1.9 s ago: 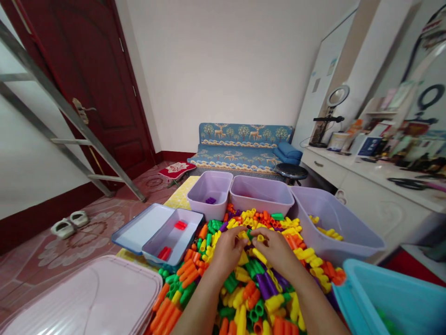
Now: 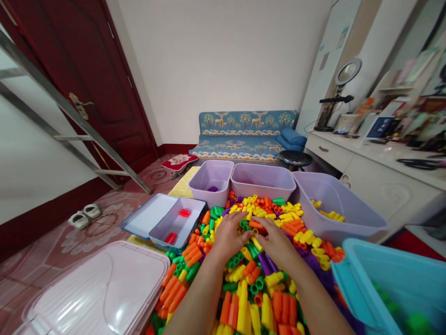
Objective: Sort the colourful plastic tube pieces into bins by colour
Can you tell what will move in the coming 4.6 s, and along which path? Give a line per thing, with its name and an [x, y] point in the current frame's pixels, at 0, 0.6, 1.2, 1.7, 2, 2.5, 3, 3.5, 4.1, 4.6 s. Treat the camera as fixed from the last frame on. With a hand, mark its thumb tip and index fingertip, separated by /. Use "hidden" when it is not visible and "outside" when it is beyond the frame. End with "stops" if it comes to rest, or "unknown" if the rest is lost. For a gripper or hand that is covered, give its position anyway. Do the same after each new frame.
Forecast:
orange tube piece: [256, 225] [254, 217] [261, 222] [249, 177] hidden hidden hidden hidden hidden hidden
left hand: [251, 232]/[249, 213] [250, 221]/[249, 215] [246, 220]/[248, 220] [244, 221]/[248, 220] [243, 222]/[247, 220] [244, 223]/[247, 222] [249, 226]/[242, 217] [254, 226]/[255, 215] [246, 224]/[242, 207] [244, 229]/[245, 212]
right hand: [259, 233]/[252, 218] [255, 223]/[254, 220] [264, 229]/[260, 226] [275, 211]/[276, 199] [282, 229]/[276, 224] [270, 236]/[267, 229] [258, 237]/[263, 226] [254, 236]/[247, 221] [263, 233]/[259, 214] [264, 237]/[252, 215]

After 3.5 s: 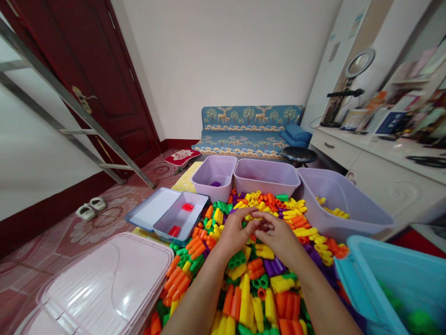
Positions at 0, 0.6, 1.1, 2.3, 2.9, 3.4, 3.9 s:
yellow tube piece: hidden [252, 216] [251, 215] [261, 213] hidden hidden hidden
left hand: [257, 221]/[258, 210] [249, 219]/[245, 202] [247, 224]/[248, 207] [259, 220]/[257, 207] [256, 218]/[260, 217] [252, 214]/[256, 226] [242, 209]/[251, 207]
right hand: [257, 231]/[250, 216] [266, 228]/[262, 209] [266, 232]/[255, 210] [263, 218]/[264, 215] [328, 205]/[330, 206] [268, 265]/[259, 240] [258, 246]/[251, 227]

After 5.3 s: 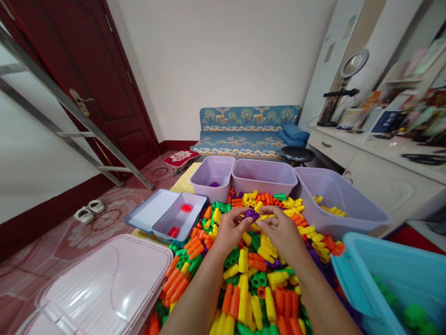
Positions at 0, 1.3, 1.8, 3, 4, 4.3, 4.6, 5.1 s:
purple tube piece: [251, 215] [184, 219] [184, 219] [189, 217] hidden hidden hidden hidden
bunch of yellow tube pieces: hidden hidden hidden hidden hidden [268, 251] [264, 243] [267, 234]
left hand: [255, 218]/[253, 212] [247, 220]/[249, 214] [239, 220]/[242, 218] [184, 225]/[191, 220] [237, 195]/[235, 185] [255, 228]/[253, 216] [252, 245]/[256, 226] [245, 217]/[246, 211]
right hand: [258, 222]/[259, 213] [258, 224]/[256, 221] [256, 230]/[254, 226] [255, 231]/[254, 229] [255, 233]/[254, 229] [266, 229]/[268, 224] [264, 257]/[259, 231] [257, 222]/[264, 231]

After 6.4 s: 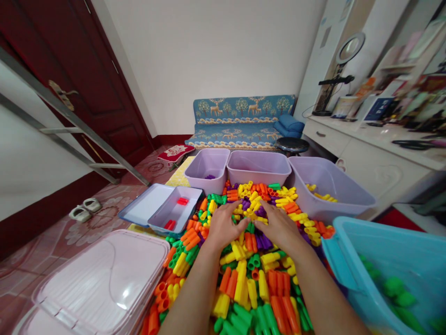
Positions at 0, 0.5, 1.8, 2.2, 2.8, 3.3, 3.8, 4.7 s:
orange tube piece: hidden hidden hidden [271, 213] [267, 210] [260, 211] hidden hidden
left hand: [247, 218]/[243, 202] [244, 217]/[247, 208] [240, 210]/[243, 209] [240, 211]/[243, 209] [240, 211]/[243, 209] [239, 211]/[243, 209] [239, 211]/[244, 209] [248, 219]/[249, 213]
right hand: [256, 220]/[260, 202] [253, 222]/[248, 212] [268, 215]/[265, 206] [275, 218]/[274, 207] [266, 215]/[266, 211] [264, 215]/[260, 207] [258, 224]/[250, 210] [250, 218]/[249, 218]

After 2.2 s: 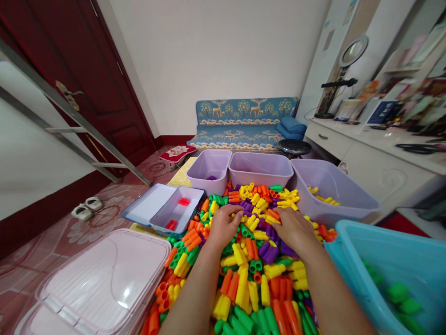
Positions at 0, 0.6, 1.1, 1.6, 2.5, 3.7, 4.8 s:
orange tube piece: [273, 215] [269, 212] [262, 213] hidden hidden hidden hidden
yellow tube piece: hidden hidden hidden [252, 223] [252, 216] [259, 211] hidden
left hand: [241, 213]/[245, 210] [241, 213]/[245, 211] [241, 213]/[245, 210] [241, 213]/[245, 210] [250, 221]/[251, 214] stops
right hand: [277, 221]/[275, 209] [268, 217]/[268, 213] [266, 217]/[262, 208] [260, 226]/[252, 212] [252, 220]/[251, 220] [262, 215]/[258, 209] [268, 228]/[259, 210]

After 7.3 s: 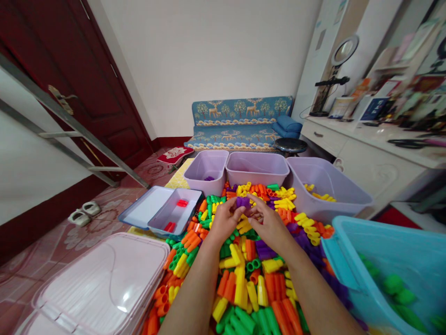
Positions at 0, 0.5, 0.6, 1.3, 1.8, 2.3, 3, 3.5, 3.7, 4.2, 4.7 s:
purple tube piece: [242, 204] [251, 209] [253, 210] [230, 196] [214, 175] hidden hidden hidden hidden hidden hidden
left hand: [244, 208]/[246, 202] [247, 209]/[248, 211] [248, 211]/[249, 209] [233, 197]/[229, 187] [220, 193]/[203, 174] [235, 205]/[234, 192] [242, 214]/[246, 210] [245, 223]/[248, 208] [240, 223]/[248, 211] [243, 211]/[244, 206] [244, 225]/[250, 206]
right hand: [252, 219]/[246, 196] [250, 215]/[248, 207] [252, 215]/[250, 208] [249, 212]/[250, 204] [249, 214]/[249, 205] [248, 223]/[246, 213] [255, 219]/[252, 216] [282, 194]/[279, 191] [256, 213]/[254, 205] [255, 217]/[253, 208] [256, 222]/[252, 216]

